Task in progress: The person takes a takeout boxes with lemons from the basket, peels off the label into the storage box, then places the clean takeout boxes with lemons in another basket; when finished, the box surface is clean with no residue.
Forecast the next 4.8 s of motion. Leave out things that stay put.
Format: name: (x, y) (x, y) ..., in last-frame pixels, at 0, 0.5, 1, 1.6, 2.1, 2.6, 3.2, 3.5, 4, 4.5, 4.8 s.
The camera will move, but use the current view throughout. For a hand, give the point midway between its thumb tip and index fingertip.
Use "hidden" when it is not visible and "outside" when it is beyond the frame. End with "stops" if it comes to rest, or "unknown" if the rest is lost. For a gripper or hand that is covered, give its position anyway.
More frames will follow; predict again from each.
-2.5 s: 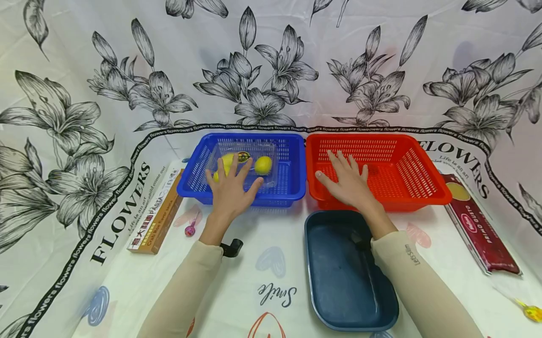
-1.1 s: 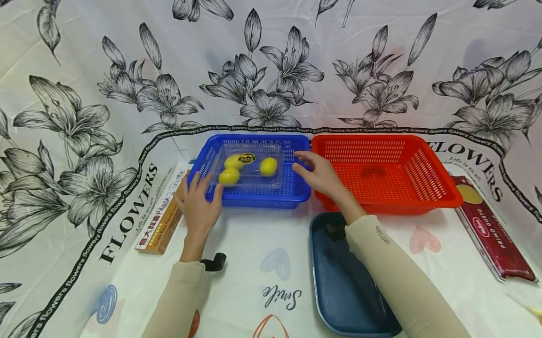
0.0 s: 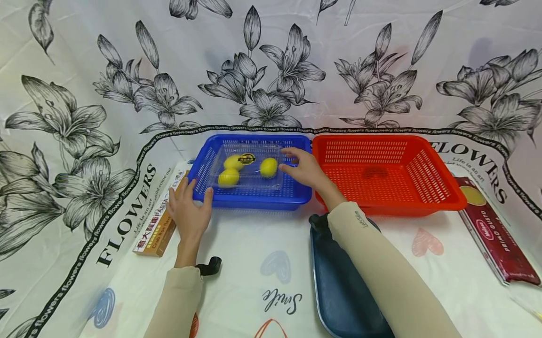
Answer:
right hand: (275, 158) (268, 162) (265, 164) (261, 162) (260, 155) stops

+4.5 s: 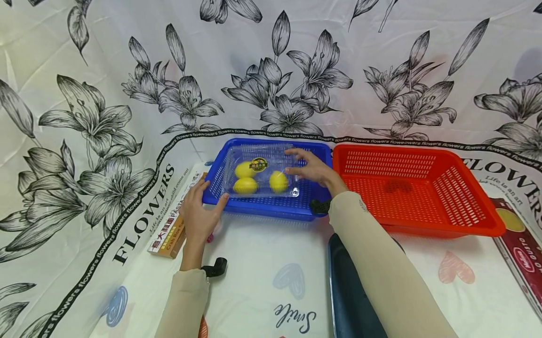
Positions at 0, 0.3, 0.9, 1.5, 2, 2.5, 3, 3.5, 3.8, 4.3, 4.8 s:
clear plastic takeout box with lemons: (263, 171) (263, 171) (263, 171) (269, 168) (277, 164) (285, 162) (293, 172) (298, 187) (289, 200) (280, 236) (280, 253)
black and gold label sticker: (258, 164) (258, 165) (259, 166) (265, 161) (274, 156) (284, 153) (294, 161) (299, 178) (291, 192) (279, 229) (277, 248)
right hand: (279, 162) (280, 162) (281, 161) (287, 155) (300, 152) (313, 151) (328, 159) (339, 178) (333, 193) (321, 227) (312, 244)

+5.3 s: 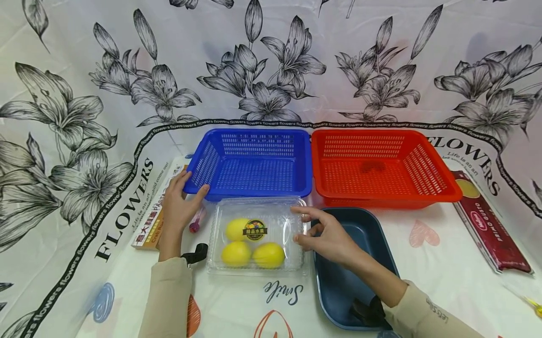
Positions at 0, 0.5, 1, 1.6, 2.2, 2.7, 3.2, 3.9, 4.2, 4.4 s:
right hand: (287, 225) (287, 225) (285, 227) (286, 225) (292, 223) (297, 213) (294, 202) (277, 210) (269, 214) (263, 217)

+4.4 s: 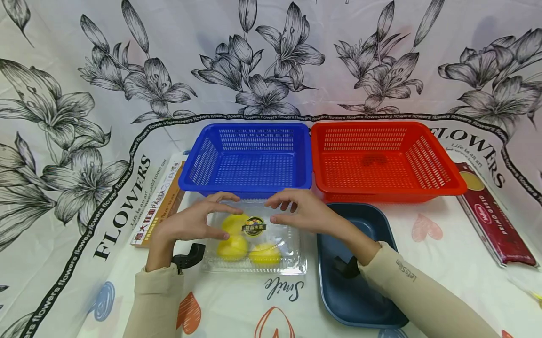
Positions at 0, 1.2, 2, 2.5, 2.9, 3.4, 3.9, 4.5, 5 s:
black and gold label sticker: (254, 226) (253, 227) (255, 227) (268, 216) (288, 209) (319, 213) (332, 231) (337, 242) (338, 241)
right hand: (262, 214) (246, 227) (245, 225) (259, 212) (283, 204) (314, 208) (326, 226) (330, 236) (332, 236)

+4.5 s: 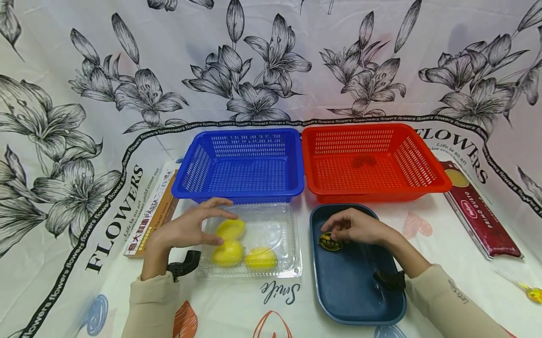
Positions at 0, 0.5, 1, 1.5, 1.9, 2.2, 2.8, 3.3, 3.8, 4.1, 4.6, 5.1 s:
left hand: (223, 232) (223, 231) (224, 231) (224, 231) (223, 231) (220, 230) (214, 226) (213, 223) stops
right hand: (323, 237) (325, 237) (327, 232) (334, 220) (356, 210) (378, 199) (411, 181) (424, 170) stops

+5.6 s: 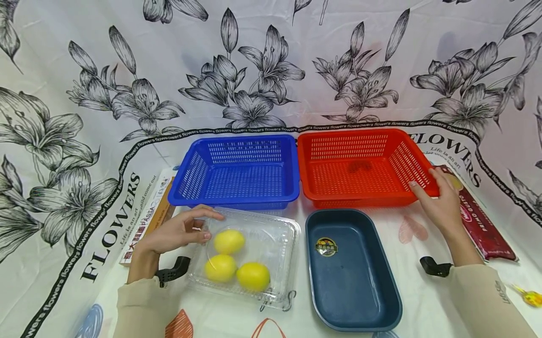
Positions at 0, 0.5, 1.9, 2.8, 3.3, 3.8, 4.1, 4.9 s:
clear plastic takeout box with lemons: (244, 255) (247, 251) (309, 173) (344, 159) (353, 157) (357, 157) (361, 157) (362, 157)
left hand: (208, 229) (207, 222) (265, 152) (302, 139) (313, 138) (322, 136) (326, 137) (330, 137)

